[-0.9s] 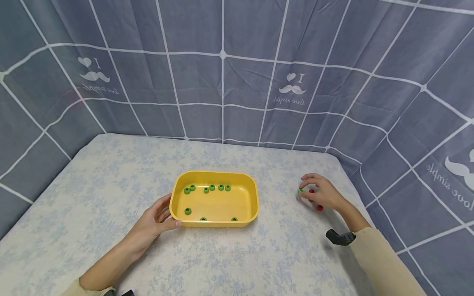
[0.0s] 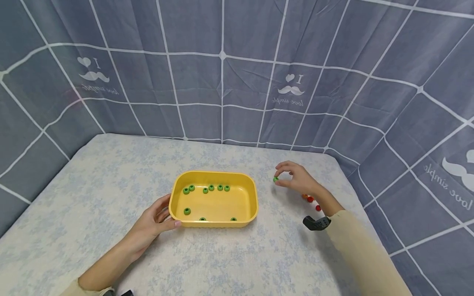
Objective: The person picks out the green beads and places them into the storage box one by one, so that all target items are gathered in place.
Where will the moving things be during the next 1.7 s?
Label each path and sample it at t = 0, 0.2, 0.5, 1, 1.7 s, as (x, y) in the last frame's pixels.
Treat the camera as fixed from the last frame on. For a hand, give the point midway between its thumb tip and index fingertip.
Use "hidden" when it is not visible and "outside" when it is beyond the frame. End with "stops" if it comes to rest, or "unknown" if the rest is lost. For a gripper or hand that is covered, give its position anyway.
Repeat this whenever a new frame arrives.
green bead: (276, 179) (269, 178) (260, 178) (248, 179) hidden
right hand: (273, 181) (267, 180) (258, 180) (245, 181) unknown

